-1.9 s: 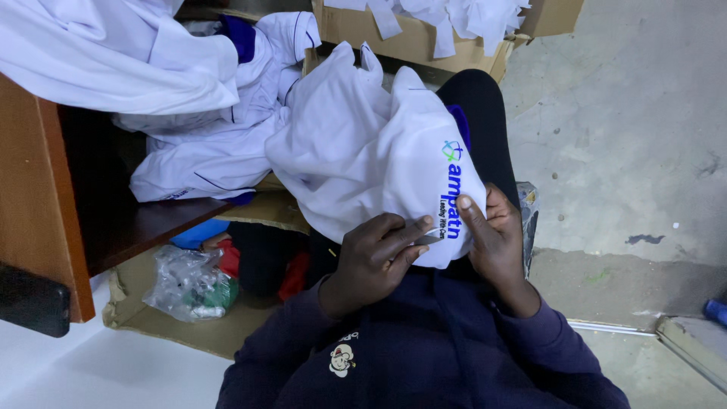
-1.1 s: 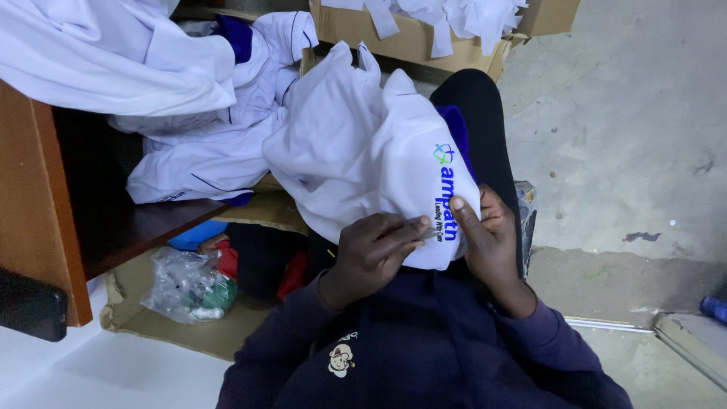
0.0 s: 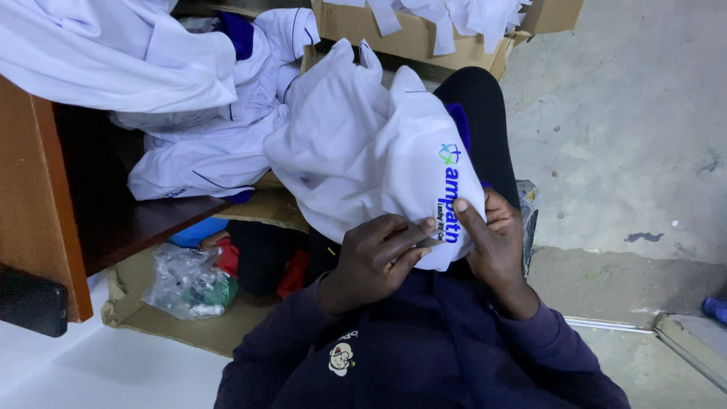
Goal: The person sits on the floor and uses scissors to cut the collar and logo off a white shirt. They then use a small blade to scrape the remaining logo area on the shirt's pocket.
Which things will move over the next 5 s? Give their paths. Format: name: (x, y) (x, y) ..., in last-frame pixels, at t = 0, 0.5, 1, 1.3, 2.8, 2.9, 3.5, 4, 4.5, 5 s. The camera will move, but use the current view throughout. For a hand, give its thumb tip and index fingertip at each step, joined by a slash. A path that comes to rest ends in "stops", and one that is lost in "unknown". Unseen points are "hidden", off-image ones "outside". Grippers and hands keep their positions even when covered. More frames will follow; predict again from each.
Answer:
small metal thread snips: (426, 241) (428, 242) (422, 240) (423, 238) hidden hidden hidden hidden (334, 214) (442, 293)
white polo shirt with logo: (378, 159) (375, 155) (375, 156) (381, 154) (325, 175) (317, 177) (252, 212) (320, 301) (320, 301) hidden
white polo shirt with logo: hidden hidden hidden hidden hidden (245, 139) (234, 170) (326, 170) (359, 141) (366, 180)
left hand: (430, 254)/(438, 227) (433, 256)/(439, 230) (426, 247)/(434, 228) (428, 243)/(438, 228) (313, 159)/(306, 134) (259, 152)/(238, 133) (320, 201)/(318, 218) (301, 203)/(290, 168) (369, 245)/(349, 203) (458, 308)/(446, 301)
right hand: (460, 205)/(463, 214) (457, 207)/(462, 216) (454, 208)/(459, 218) (455, 206)/(461, 217) (438, 204)/(453, 201) (433, 213)/(463, 179) (356, 255)/(353, 217) (415, 205)/(401, 202) (472, 136)/(466, 139) (456, 213)/(434, 240)

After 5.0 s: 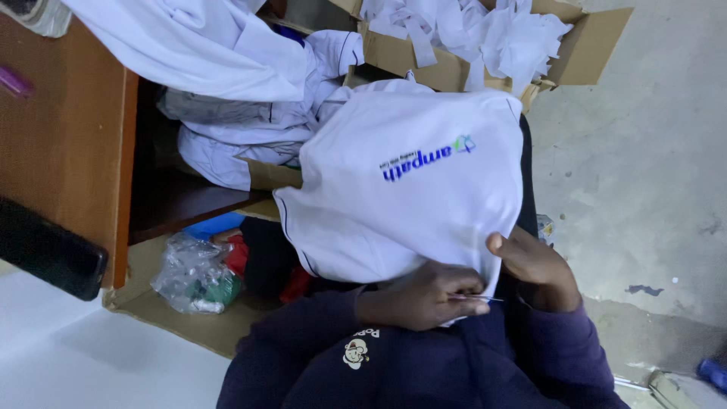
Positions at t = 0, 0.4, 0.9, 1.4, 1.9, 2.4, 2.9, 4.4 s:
small metal thread snips: (475, 299) (463, 283) (455, 258) (446, 231) (437, 203) (436, 220) (447, 207) (445, 206)
white polo shirt with logo: (409, 187) (421, 186) (432, 198) (439, 200) (419, 190) (441, 181) stops
left hand: (491, 315)/(478, 308) (465, 289)/(471, 276) (410, 267)/(418, 267) (402, 255)/(407, 250) (446, 225)/(447, 179) (438, 242)/(440, 207) (441, 217)/(455, 200) (430, 212)/(449, 205)
right hand: (489, 228)/(461, 253) (484, 203)/(451, 197) (525, 179)/(485, 168) (494, 209)/(490, 183) (464, 206)/(458, 174) (469, 207)/(470, 176) (468, 212)/(468, 180) (461, 221)/(464, 189)

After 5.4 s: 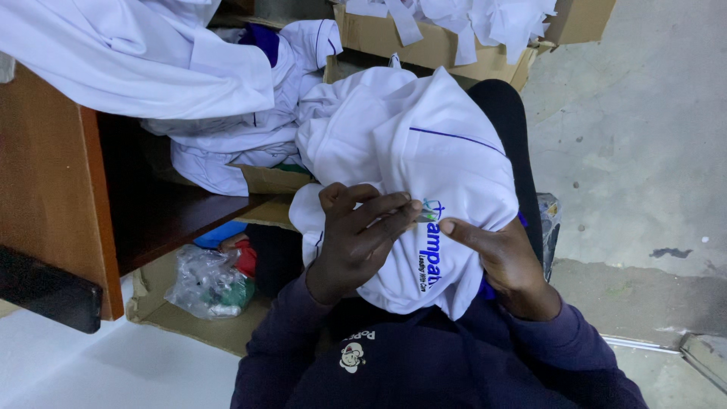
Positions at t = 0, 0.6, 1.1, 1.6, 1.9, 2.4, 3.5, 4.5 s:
small metal thread snips: (420, 216) (420, 216) (412, 209) (424, 209) (422, 204) (435, 260) (416, 245) (411, 247)
left hand: (411, 224)/(421, 215) (409, 224)/(421, 216) (399, 213)/(410, 201) (412, 213)/(428, 206) (412, 208)/(426, 200) (432, 270)/(438, 255) (408, 257)/(418, 241) (408, 260)/(415, 243)
right hand: (438, 231)/(440, 195) (437, 233)/(437, 197) (431, 233)/(433, 197) (426, 235)/(434, 195) (439, 230)/(441, 188) (460, 229)/(461, 197) (445, 243)/(445, 206) (447, 244)/(441, 208)

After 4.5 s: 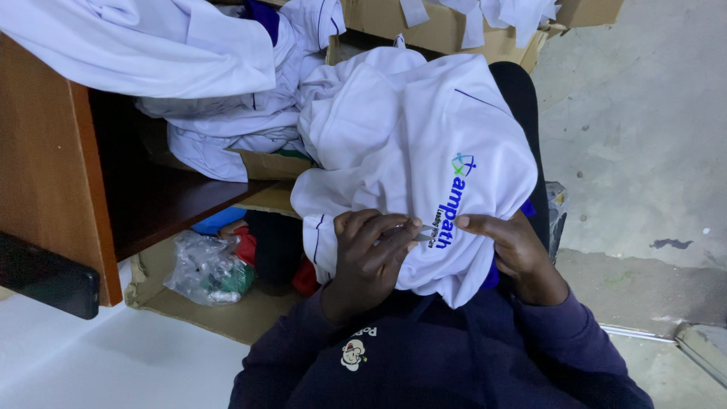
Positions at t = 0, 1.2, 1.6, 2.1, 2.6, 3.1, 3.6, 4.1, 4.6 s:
right hand: (455, 230)/(449, 193) (459, 232)/(454, 200) (452, 235)/(447, 198) (464, 222)/(459, 207) (463, 216)/(456, 203) (470, 218)/(462, 210) (467, 218)/(458, 208) (465, 218)/(458, 209) (464, 221)/(454, 214)

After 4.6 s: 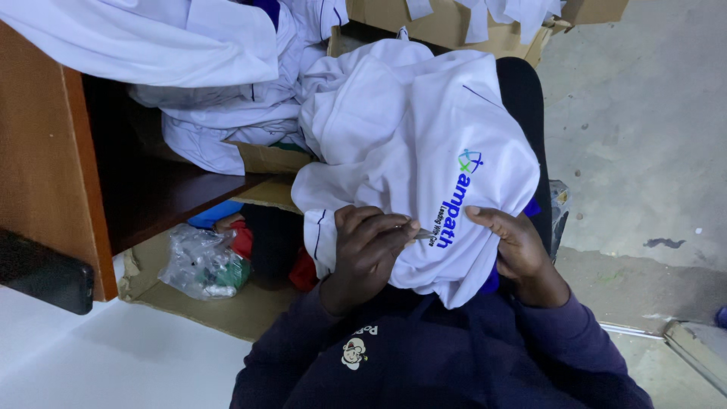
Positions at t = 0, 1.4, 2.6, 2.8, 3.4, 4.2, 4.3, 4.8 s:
small metal thread snips: (419, 234) (423, 240) (401, 222) hidden hidden hidden hidden hidden
white polo shirt with logo: (418, 175) (420, 174) (421, 173) (420, 174) (443, 166) (541, 133) stops
white polo shirt with logo: hidden hidden hidden (302, 40) (302, 40) (302, 40) (302, 40) (283, 78)
left hand: (412, 240)/(422, 231) (419, 250)/(427, 235) (398, 236)/(407, 216) (438, 341)/(436, 295) (358, 149)/(370, 123) (228, 91)/(227, 95) (243, 93)/(242, 95) (238, 102)/(236, 111)
right hand: (470, 217)/(460, 210) (467, 220)/(463, 200) (456, 226)/(453, 193) (448, 277)/(432, 230) (547, 177)/(565, 165) (410, 188)/(417, 144) (409, 189)/(416, 144) (418, 177)/(413, 159)

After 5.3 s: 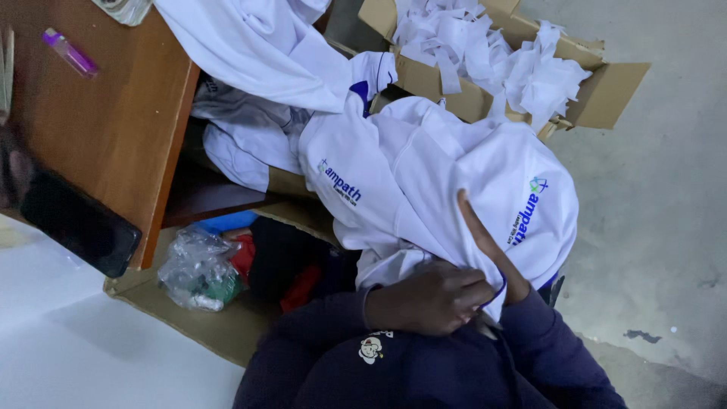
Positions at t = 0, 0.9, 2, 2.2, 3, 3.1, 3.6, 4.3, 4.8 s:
small metal thread snips: hidden hidden (418, 243) (455, 220) (453, 222) (453, 223) (448, 218) (455, 218) (448, 213)
white polo shirt with logo: (375, 187) (437, 197) (438, 193) (435, 192) stops
left hand: (477, 307)/(472, 295) (363, 185)/(373, 170) (448, 258)/(444, 232) (455, 236)/(462, 204) (455, 235)/(467, 211) (456, 235)/(469, 212) (453, 229)/(466, 211) (457, 233)/(466, 209) (444, 222)/(451, 200)
right hand: (438, 221)/(415, 203) (518, 249)/(524, 237) (521, 218)/(510, 213) (487, 240)/(493, 227) (489, 238)/(493, 235) (491, 238)/(493, 235) (486, 236)/(490, 236) (481, 245)/(488, 249) (477, 245)/(486, 251)

